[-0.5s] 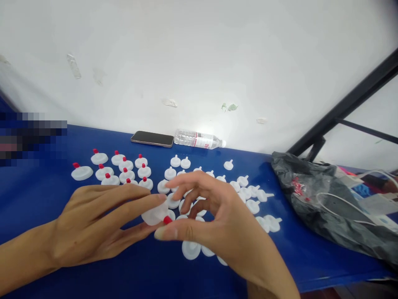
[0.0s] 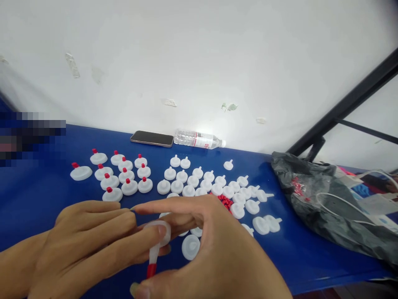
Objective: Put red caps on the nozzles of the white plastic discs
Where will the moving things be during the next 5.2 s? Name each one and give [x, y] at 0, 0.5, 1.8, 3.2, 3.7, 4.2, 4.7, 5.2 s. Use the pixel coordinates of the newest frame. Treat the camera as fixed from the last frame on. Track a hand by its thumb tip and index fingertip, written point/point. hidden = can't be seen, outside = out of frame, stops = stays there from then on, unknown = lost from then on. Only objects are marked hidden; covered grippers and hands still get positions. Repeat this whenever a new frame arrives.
white plastic nozzle disc: [164, 187] [164, 187] [158, 197] [155, 200] [155, 218] [155, 205] [154, 196] [151, 206]
small red cap: [151, 271] [152, 223] hidden hidden [126, 205] hidden hidden hidden
small red cap: hidden hidden hidden [171, 195] [155, 231] [155, 216] [160, 192] hidden
right hand: outside/[137, 208] [136, 235]/[146, 191] [231, 214]/[224, 221] [169, 199]/[158, 205] [140, 249]/[153, 175] [138, 236]/[151, 169] [225, 164]/[240, 138] [229, 163]/[237, 140]

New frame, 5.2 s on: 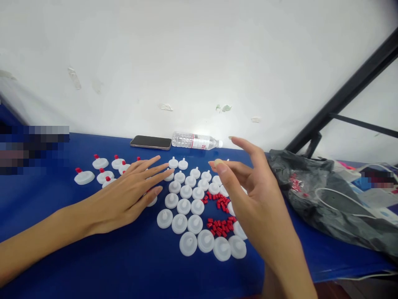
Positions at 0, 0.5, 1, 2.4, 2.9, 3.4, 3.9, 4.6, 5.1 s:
white plastic nozzle disc: [169, 175] [157, 187] [159, 194] [149, 200] [154, 202] [160, 203] [155, 195] stops
small red cap: hidden hidden hidden [170, 195] [163, 204] [154, 215] [158, 192] stops
left hand: [157, 190]/[173, 171] [156, 183]/[165, 182] [157, 192]/[163, 189] [158, 210]/[168, 187] unknown
right hand: [218, 161]/[228, 139] [227, 204]/[222, 211] [225, 205]/[219, 209] [167, 201]/[163, 197] [110, 277]/[124, 189] [129, 226]/[142, 173] [199, 180]/[186, 178] [222, 201]/[215, 199] [214, 188]/[210, 194]

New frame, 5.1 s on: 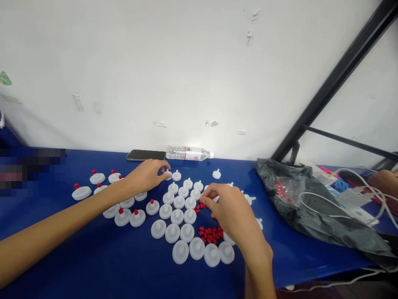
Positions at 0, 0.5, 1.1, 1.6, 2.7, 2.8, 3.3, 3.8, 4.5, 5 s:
white plastic nozzle disc: [167, 175] [155, 179] [156, 201] [156, 209] [158, 184] [156, 181] [153, 195] stops
white plastic nozzle disc: [177, 176] [177, 176] [177, 176] [177, 176] [177, 176] [177, 176] [177, 176] [174, 167] [148, 191] [162, 200]
small red cap: hidden [190, 185] [171, 197] hidden [157, 185] [155, 179] [154, 184] [153, 189] stops
small red cap: hidden hidden hidden hidden hidden hidden hidden hidden [196, 201] [177, 194]
left hand: [170, 175]/[167, 167] [165, 177]/[160, 180] [170, 208]/[164, 194] [173, 223]/[164, 201] [161, 188]/[166, 177] [160, 186]/[164, 174] [166, 180]/[166, 172] [178, 167]/[174, 163] [155, 190]/[160, 193] [164, 203]/[169, 189]
right hand: [205, 198]/[201, 203] [187, 186]/[192, 190] [165, 198]/[159, 199] [161, 211]/[162, 199] [174, 187]/[176, 172] [181, 183]/[179, 171] [190, 176]/[185, 170] [219, 220]/[210, 226] [199, 203]/[190, 203] [169, 198]/[169, 196]

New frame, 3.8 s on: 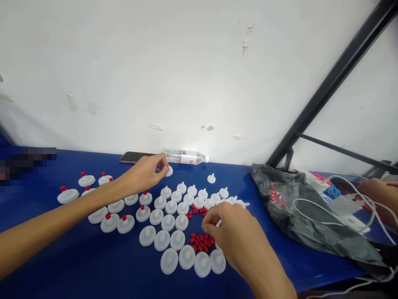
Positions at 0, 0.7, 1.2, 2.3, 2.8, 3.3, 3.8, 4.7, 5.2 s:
white plastic nozzle disc: [168, 171] [136, 195] [147, 205] [132, 211] [133, 217] [137, 181] [124, 195] [128, 194] [123, 191]
small red cap: hidden [186, 206] [164, 198] [153, 218] [139, 233] [140, 174] [138, 188] hidden hidden
left hand: [172, 171]/[169, 166] [145, 195]/[151, 198] [154, 208]/[159, 193] [148, 221]/[158, 199] [146, 225]/[156, 207] [149, 185]/[150, 174] [141, 194]/[137, 197] [141, 204]/[136, 201] [143, 195]/[141, 201]
right hand: [211, 227]/[202, 234] [191, 208]/[183, 209] [159, 203]/[159, 202] [138, 235]/[154, 200] [112, 269]/[131, 219] [165, 181]/[171, 172] [172, 180]/[171, 173] [170, 185]/[166, 180] [172, 184]/[167, 184]

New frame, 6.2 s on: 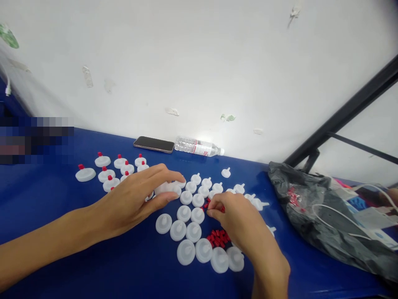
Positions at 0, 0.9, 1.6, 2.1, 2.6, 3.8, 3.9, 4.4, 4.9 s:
white plastic nozzle disc: [168, 190] [169, 190] [171, 210] hidden hidden [173, 206] stops
white plastic nozzle disc: [164, 223] [164, 223] [164, 223] [164, 223] [164, 223] [163, 224] [165, 220] [164, 206] [158, 211]
small red cap: hidden [190, 195] [179, 221] hidden hidden [173, 201] [173, 201] hidden hidden
small red cap: hidden hidden hidden hidden hidden [208, 208] [207, 207] [209, 204] [177, 200]
left hand: [177, 191]/[181, 181] [178, 205]/[180, 181] [171, 222]/[188, 194] unknown
right hand: [214, 209]/[209, 216] [184, 199]/[185, 201] [155, 244]/[174, 175] [148, 233]/[167, 171] [154, 212]/[172, 175] [219, 210]/[208, 209] [217, 210]/[205, 209] [213, 200]/[205, 205] [171, 203]/[161, 203]

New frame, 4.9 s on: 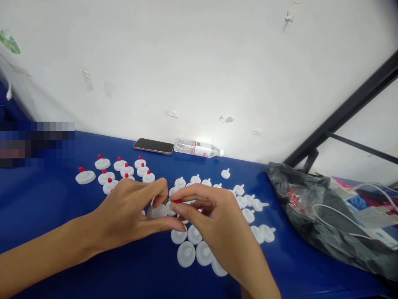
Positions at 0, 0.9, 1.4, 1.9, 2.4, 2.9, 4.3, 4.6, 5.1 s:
white plastic nozzle disc: [158, 213] [179, 195] [179, 200] [178, 206] [168, 226] [160, 231] stops
white plastic nozzle disc: [175, 193] [175, 193] [175, 193] [175, 193] [175, 193] [175, 193] [160, 186] [163, 187] [172, 196]
small red cap: [177, 201] [194, 186] [178, 210] [175, 217] [174, 220] [161, 226] stops
small red cap: hidden hidden hidden hidden hidden hidden [210, 195] [192, 195] [193, 196]
left hand: [181, 224]/[151, 209] [181, 207]/[184, 180] unknown
right hand: [170, 205]/[160, 205] [182, 194]/[180, 189] [159, 227]/[174, 170] [149, 234]/[169, 178] [194, 172]/[195, 162] [195, 177]/[188, 180] [213, 196]/[206, 199] [193, 196]/[188, 200] [191, 197]/[188, 199]

